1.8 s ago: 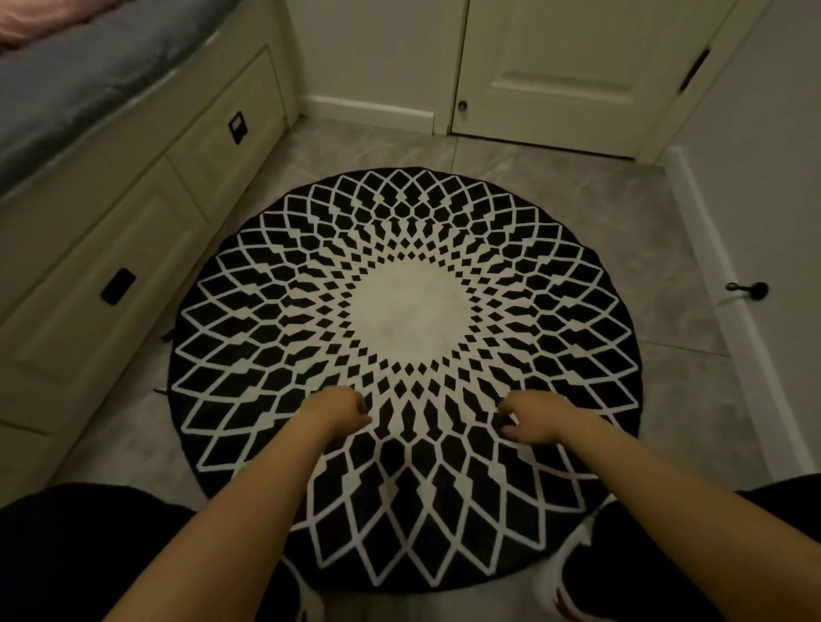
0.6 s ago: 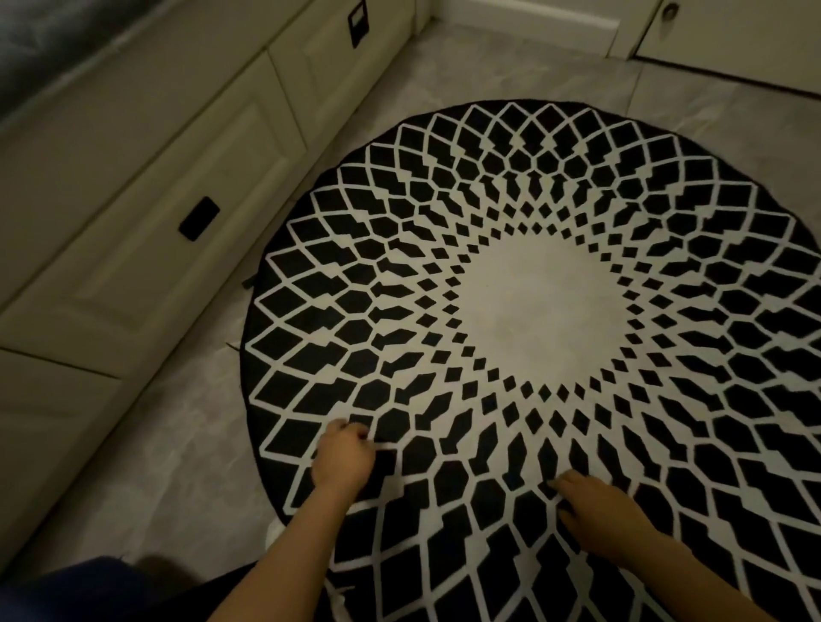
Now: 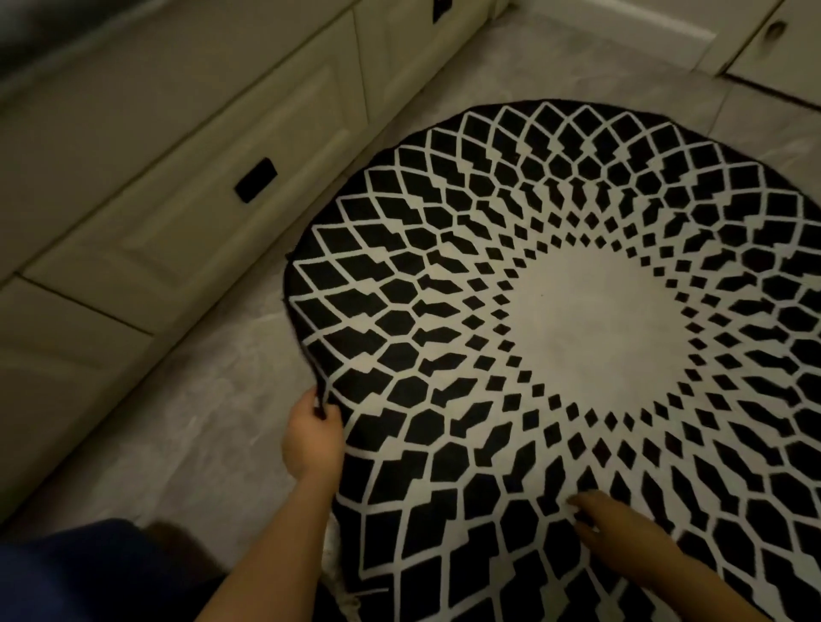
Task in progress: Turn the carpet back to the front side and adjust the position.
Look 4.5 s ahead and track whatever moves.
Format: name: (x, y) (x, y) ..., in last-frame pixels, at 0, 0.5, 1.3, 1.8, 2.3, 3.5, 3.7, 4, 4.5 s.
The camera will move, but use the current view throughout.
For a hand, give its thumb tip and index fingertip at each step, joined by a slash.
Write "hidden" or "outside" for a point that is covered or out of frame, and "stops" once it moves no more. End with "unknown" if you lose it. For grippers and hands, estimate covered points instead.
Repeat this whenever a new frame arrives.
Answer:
round black and white patterned rug: (597, 344) (605, 344) (599, 354) (603, 325) (575, 290) stops
black rug gripper strip: (294, 255) (294, 255) (294, 255) (294, 255) (498, 230) (519, 232) (518, 232) (518, 225) (516, 233)
left hand: (327, 400)/(323, 386) (486, 429)/(488, 385) (556, 501)/(561, 479) (503, 391)/(486, 354) (488, 368)/(478, 334) stops
right hand: (566, 514)/(555, 494) (528, 366)/(521, 353) (580, 409)/(580, 401) (580, 384)/(577, 380) (513, 250)/(515, 240) (520, 236)/(523, 240) (517, 238)/(521, 242) (516, 238)/(519, 215) (508, 263)/(516, 242)

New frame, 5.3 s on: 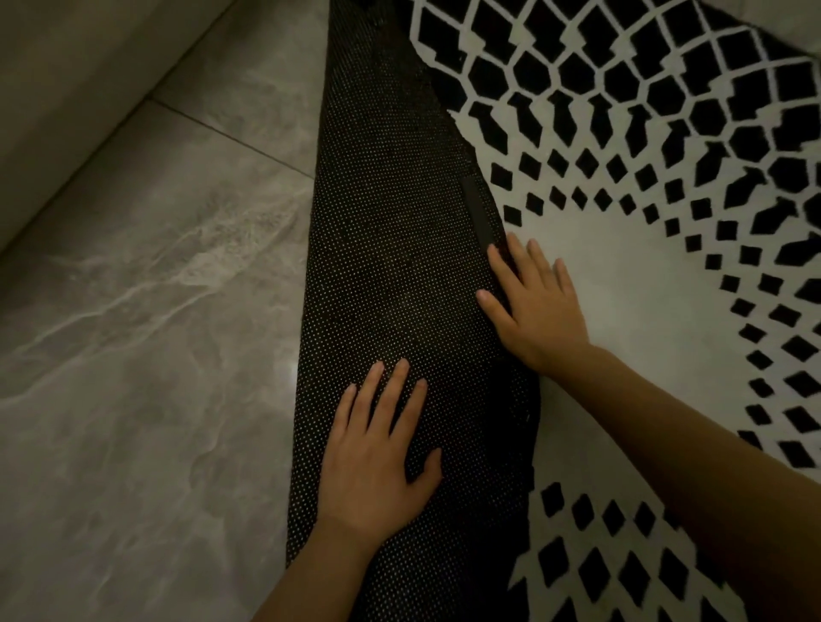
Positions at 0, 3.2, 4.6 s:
left hand: (435, 446)/(419, 382) outside/(48, 608) (600, 603)/(590, 447)
right hand: (483, 288)/(493, 243) outside (800, 610)/outside

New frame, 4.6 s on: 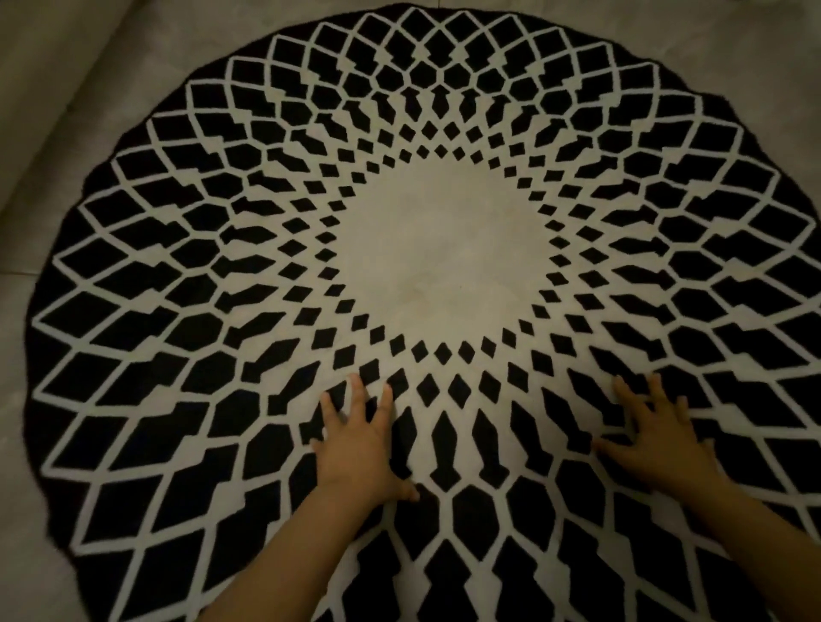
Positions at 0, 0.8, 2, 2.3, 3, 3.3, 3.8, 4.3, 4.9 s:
left hand: (419, 490)/(387, 379) (344, 511)/(317, 427) (497, 498)/(466, 429) (660, 484)/(585, 396) (692, 435)/(641, 405) (657, 453)/(615, 410) (638, 514)/(613, 465) (599, 551)/(603, 489) (610, 540)/(590, 486)
right hand: (585, 437)/(621, 376) (464, 588)/(466, 504) (702, 549)/(683, 481) outside outside outside outside outside outside

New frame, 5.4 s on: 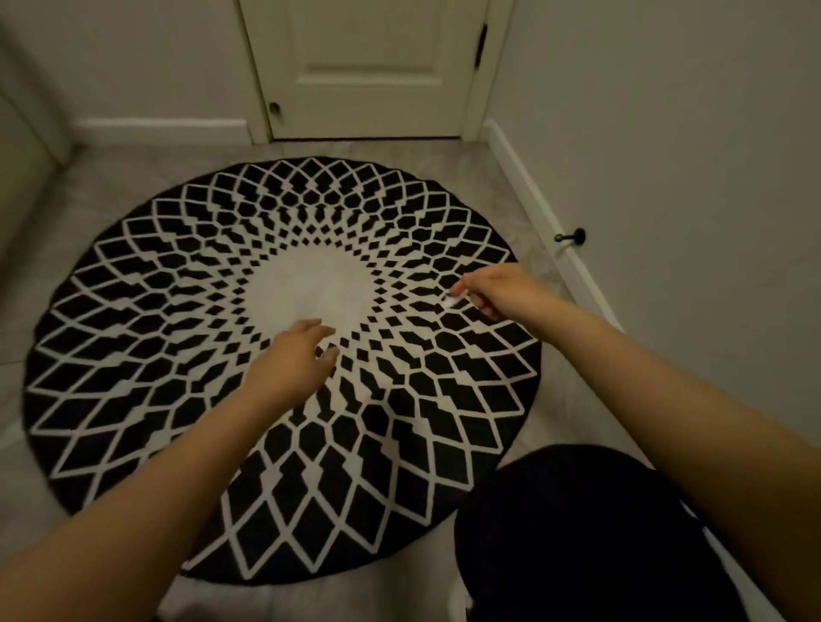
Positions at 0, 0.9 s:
small white paper scrap: (453, 299) outside
left hand: (339, 342)/(333, 322) outside
right hand: (461, 279)/(449, 293) outside

